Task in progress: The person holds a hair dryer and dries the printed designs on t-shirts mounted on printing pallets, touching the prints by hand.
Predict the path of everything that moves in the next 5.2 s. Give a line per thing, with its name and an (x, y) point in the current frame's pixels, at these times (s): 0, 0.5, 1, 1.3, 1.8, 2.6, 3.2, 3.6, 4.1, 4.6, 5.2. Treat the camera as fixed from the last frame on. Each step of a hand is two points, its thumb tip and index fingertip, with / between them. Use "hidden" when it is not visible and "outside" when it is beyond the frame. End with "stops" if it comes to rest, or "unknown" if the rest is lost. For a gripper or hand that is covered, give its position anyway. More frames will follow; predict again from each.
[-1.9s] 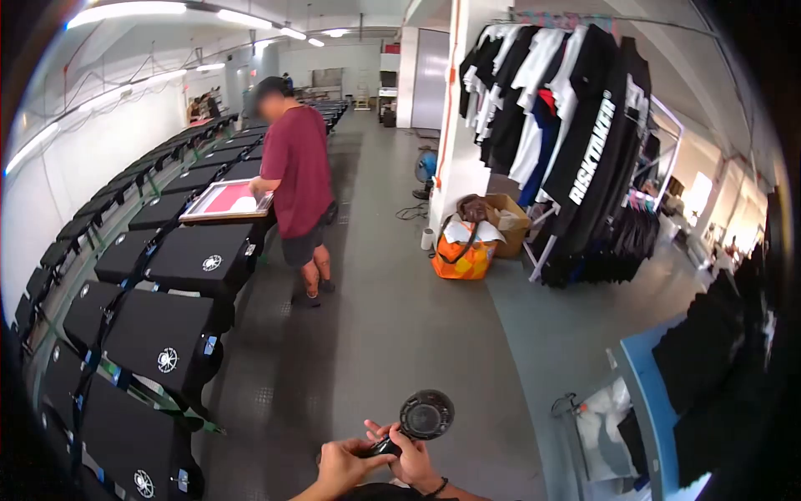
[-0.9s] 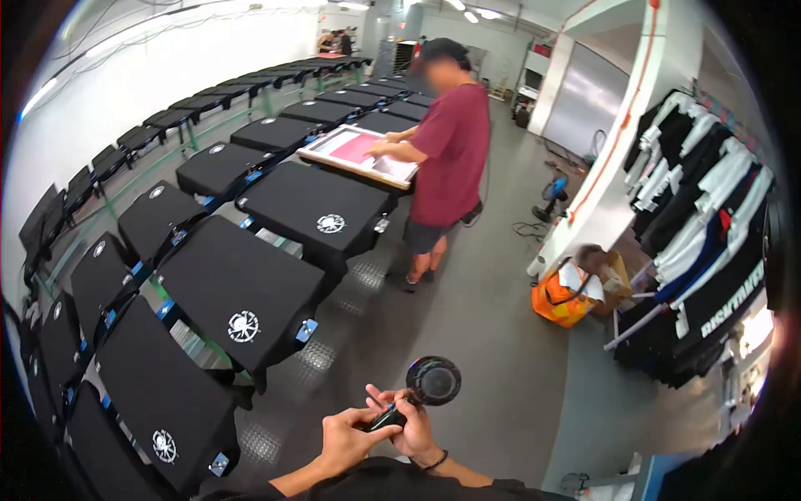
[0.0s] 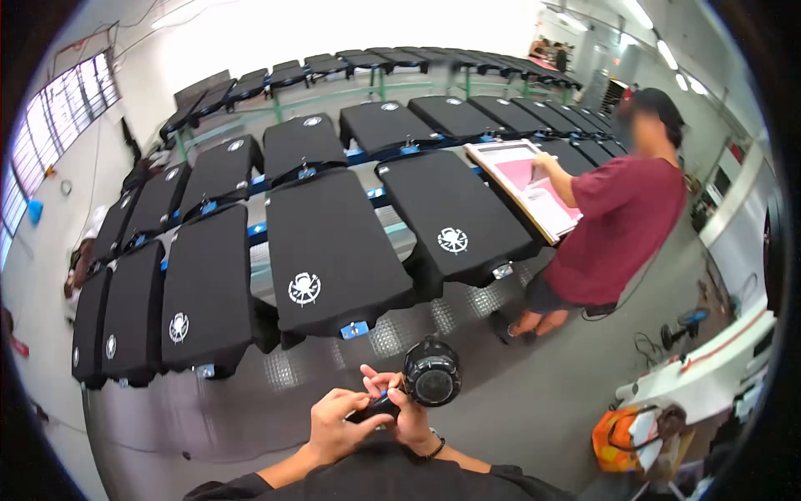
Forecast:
black hair dryer: (429, 374) (425, 352) (379, 323) (339, 300) (300, 274) (307, 251) (328, 240) (342, 231) (340, 259) (331, 248) (289, 246)
left hand: (386, 416)/(369, 402) (385, 408)/(367, 395) (344, 379)/(327, 367) (307, 356)/(289, 343) (257, 312)/(253, 301) (263, 278)/(260, 282) (284, 267)/(280, 269) (294, 253)/(292, 264) (300, 276)/(303, 293) (288, 265)/(287, 276) (248, 263)/(250, 261)
right hand: (386, 389)/(388, 388) (386, 379)/(388, 376) (337, 350)/(337, 345) (295, 323)/(298, 319) (265, 296)/(268, 298) (269, 254)/(261, 263) (286, 242)/(278, 251) (301, 242)/(303, 253) (309, 268)/(297, 271) (295, 251)/(283, 259) (255, 246)/(249, 253)

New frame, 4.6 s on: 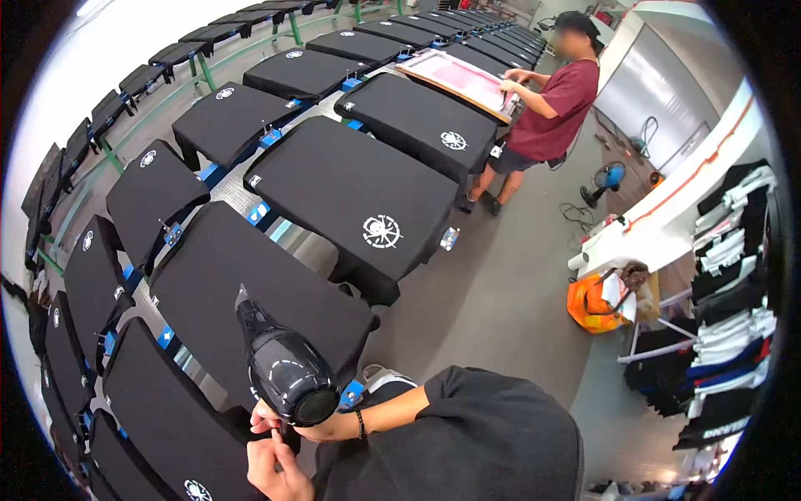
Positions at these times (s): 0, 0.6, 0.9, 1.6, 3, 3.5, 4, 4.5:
black hair dryer: (289, 371) (242, 398) (220, 401) (189, 446) (234, 400) (206, 405) (228, 397) (218, 422)
left hand: (277, 441)/(279, 441) (231, 459)/(226, 449) (214, 454)/(211, 451) (204, 466)/(204, 465) (254, 425)/(251, 426) (236, 424)/(237, 434) (258, 417)/(256, 428) (250, 439)/(250, 446)
right hand: (259, 408)/(251, 418) (210, 425)/(209, 429) (195, 428)/(196, 434) (228, 449)/(223, 439) (300, 385)/(294, 340) (324, 379)/(310, 345) (332, 354)/(325, 322) (331, 356)/(322, 327)

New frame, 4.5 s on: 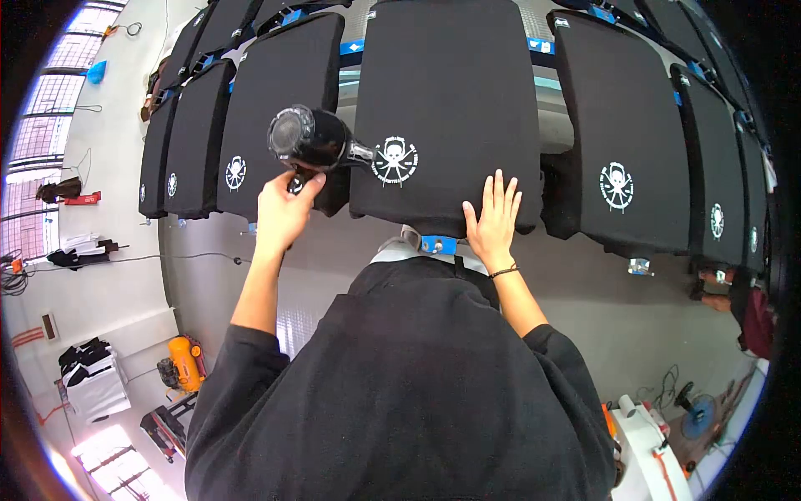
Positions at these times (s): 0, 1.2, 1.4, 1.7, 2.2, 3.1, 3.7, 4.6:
black hair dryer: (313, 139) (328, 149) (323, 126) (324, 114) (305, 168) (651, 141) (654, 173) (678, 158)
left hand: (321, 179)/(314, 183) (334, 189)/(326, 191) (329, 168)/(318, 170) (325, 154)/(314, 155) (314, 205)/(309, 206) (657, 187)/(637, 189) (659, 217)/(643, 226) (681, 200)/(666, 205)
right hand: (467, 203)/(492, 177) (447, 196)/(459, 170) (424, 188)/(431, 161) (404, 177)/(408, 151) (410, 176)/(411, 150) (665, 209)/(669, 195) (676, 209)/(673, 197) (686, 209)/(683, 198)

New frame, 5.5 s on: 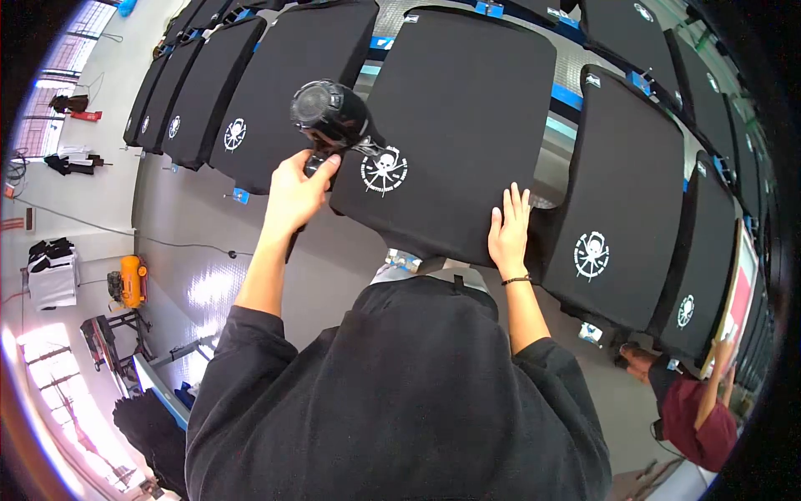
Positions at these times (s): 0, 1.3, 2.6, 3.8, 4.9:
black hair dryer: (332, 116) (346, 125) (608, 224) (650, 238) (636, 280)
left hand: (338, 160)/(328, 174) (347, 170)/(338, 183) (596, 272)/(572, 262) (639, 278)/(622, 280) (624, 319)/(611, 319)
right hand: (497, 209)/(507, 190) (492, 214)/(500, 195) (631, 276)/(638, 267) (654, 287)/(658, 276) (585, 361)/(583, 367)

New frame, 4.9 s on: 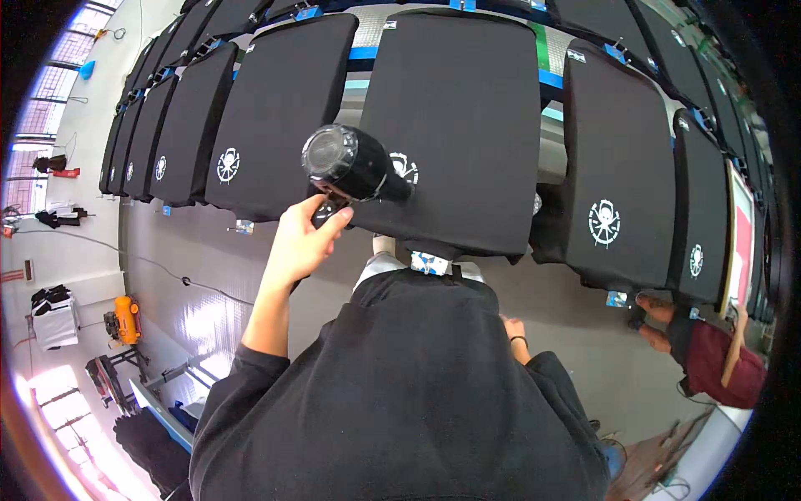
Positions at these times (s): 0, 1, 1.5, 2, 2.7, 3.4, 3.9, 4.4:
black hair dryer: (349, 164) (312, 151) (355, 138) (378, 154) (648, 191) (673, 216) (656, 195) (677, 212)
left hand: (348, 210)/(339, 216) (310, 196)/(302, 204) (347, 186)/(336, 192) (378, 203)/(363, 216) (634, 228)/(616, 228) (664, 250)/(645, 244) (649, 236)/(634, 237) (667, 245)/(655, 249)
right hand: (500, 316)/(503, 324) (498, 325)/(519, 324) (479, 343)/(510, 343) (532, 334)/(532, 342) (565, 341)/(561, 345) (576, 349)/(573, 353) (589, 349)/(586, 350) (592, 354)/(588, 356)

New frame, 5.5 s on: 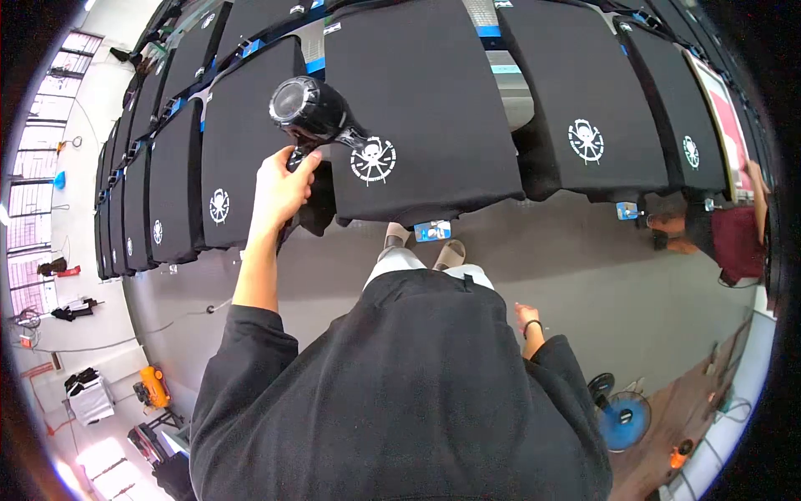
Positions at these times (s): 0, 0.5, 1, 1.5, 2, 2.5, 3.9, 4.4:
black hair dryer: (310, 111) (314, 146) (302, 114) (334, 135) (312, 119) (306, 134) (643, 105) (609, 92)
left hand: (320, 154)/(311, 167) (320, 188)/(313, 200) (311, 154)/(303, 166) (337, 179)/(326, 191) (313, 164)/(300, 159) (305, 175)/(302, 173) (647, 137)/(626, 133) (617, 130)/(603, 138)
right hand: (513, 300)/(513, 306) (519, 289)/(518, 295) (518, 290)/(518, 294) (517, 293)/(518, 297) (520, 289)/(520, 294) (517, 287)/(517, 294) (606, 282)/(602, 285) (614, 273)/(611, 277)

